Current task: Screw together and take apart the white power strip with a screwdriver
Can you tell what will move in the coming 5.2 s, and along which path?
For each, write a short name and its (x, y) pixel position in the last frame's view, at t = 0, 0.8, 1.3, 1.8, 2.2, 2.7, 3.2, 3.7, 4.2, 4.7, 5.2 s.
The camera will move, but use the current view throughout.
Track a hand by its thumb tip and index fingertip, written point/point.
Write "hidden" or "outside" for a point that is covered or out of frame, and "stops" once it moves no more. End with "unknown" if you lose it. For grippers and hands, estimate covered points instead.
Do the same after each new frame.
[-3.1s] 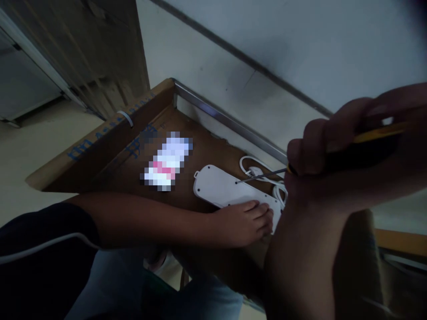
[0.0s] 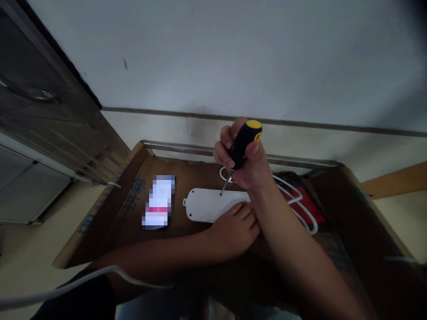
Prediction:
black and yellow screwdriver: (236, 162) (246, 173) (235, 163) (232, 162) (234, 161) (235, 160) (234, 160) (234, 155) (240, 155) stops
left hand: (256, 232)/(256, 221) (259, 233)/(262, 226) (222, 167)/(228, 164) (233, 176)/(226, 177) (232, 183)/(229, 184) (234, 186)/(226, 182) (233, 189)/(225, 185) (234, 189)/(225, 184) (233, 191)/(227, 190) stops
right hand: (249, 143)/(235, 139) (222, 169)/(242, 156) (238, 164)/(233, 148) (221, 172)/(235, 160) (222, 177)/(236, 145) (221, 173)/(227, 163) (225, 173)/(227, 160) (229, 168)/(230, 156) (228, 168)/(234, 151) (228, 167)/(235, 153) (227, 168)/(234, 155)

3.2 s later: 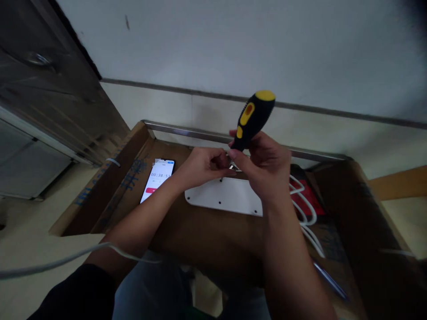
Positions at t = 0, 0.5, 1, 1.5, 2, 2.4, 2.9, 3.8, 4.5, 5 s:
black and yellow screwdriver: (240, 142) (239, 137) (246, 137) (250, 136) (250, 136) (250, 137) (248, 136) (246, 137) (250, 136) (252, 135)
right hand: (229, 155)/(233, 141) (234, 149)/(236, 137) (233, 148)/(242, 130) (234, 146)/(243, 131) (233, 146)/(241, 134) (233, 148)/(243, 134) (232, 149)/(246, 134) (229, 152)/(240, 138) (234, 149)/(243, 131) (236, 148)/(244, 132)

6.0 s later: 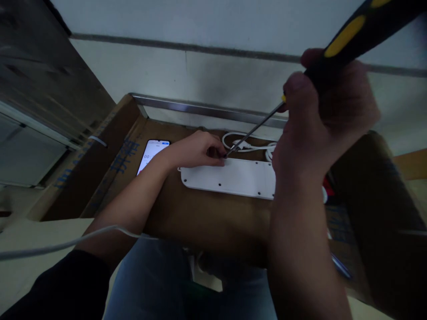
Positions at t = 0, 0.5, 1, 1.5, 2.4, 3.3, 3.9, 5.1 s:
black and yellow screwdriver: (317, 76) (321, 77) (261, 106) (259, 140) (247, 132) (229, 138) (244, 132) (240, 144)
left hand: (223, 164)/(224, 161) (210, 169)/(211, 172) (225, 228)/(224, 221) (219, 204)/(220, 198) (233, 183)/(232, 177) (233, 181)/(219, 183) (234, 181)/(235, 176) (231, 186)/(228, 180)
right hand: (290, 83)/(308, 61) (299, 85)/(297, 87) (240, 113)/(248, 117) (244, 168)/(228, 140) (255, 168)/(250, 143) (259, 179)/(250, 129) (259, 146)/(242, 125) (227, 177)/(233, 123)

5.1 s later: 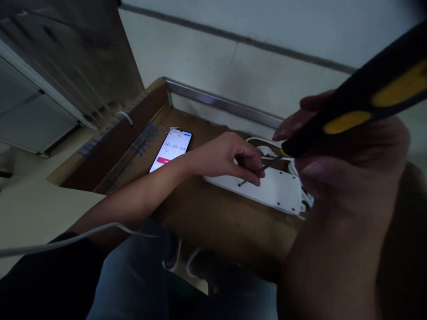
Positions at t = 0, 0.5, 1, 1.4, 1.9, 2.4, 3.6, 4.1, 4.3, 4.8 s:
black and yellow screwdriver: (300, 144) (298, 146) (302, 142) (311, 136) (308, 136) (311, 133) (310, 148) hidden hidden hidden
left hand: (264, 189)/(259, 182) (262, 187)/(262, 182) (266, 183)/(259, 180) (267, 188)/(262, 184) (265, 187)/(261, 184) (274, 187)/(255, 173) (278, 190)/(261, 176) (233, 194)/(253, 165) (230, 191)/(253, 164) (222, 186)/(249, 162)
right hand: (292, 175)/(321, 114) (294, 166)/(318, 117) (295, 159)/(315, 115) (288, 152)/(306, 122) (295, 148)/(315, 113) (258, 142)/(285, 132) (318, 118)/(327, 112) unknown

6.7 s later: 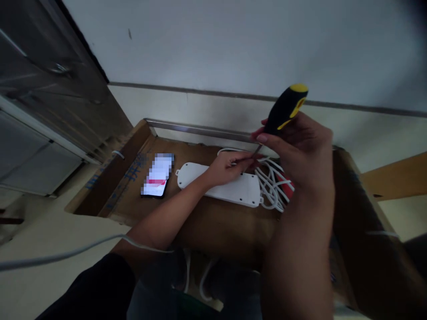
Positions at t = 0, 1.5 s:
black and yellow screwdriver: (272, 127) (262, 129)
left hand: (257, 163)/(263, 160) (256, 163)/(254, 163)
right hand: (254, 138)/(264, 128) (249, 141)/(257, 121)

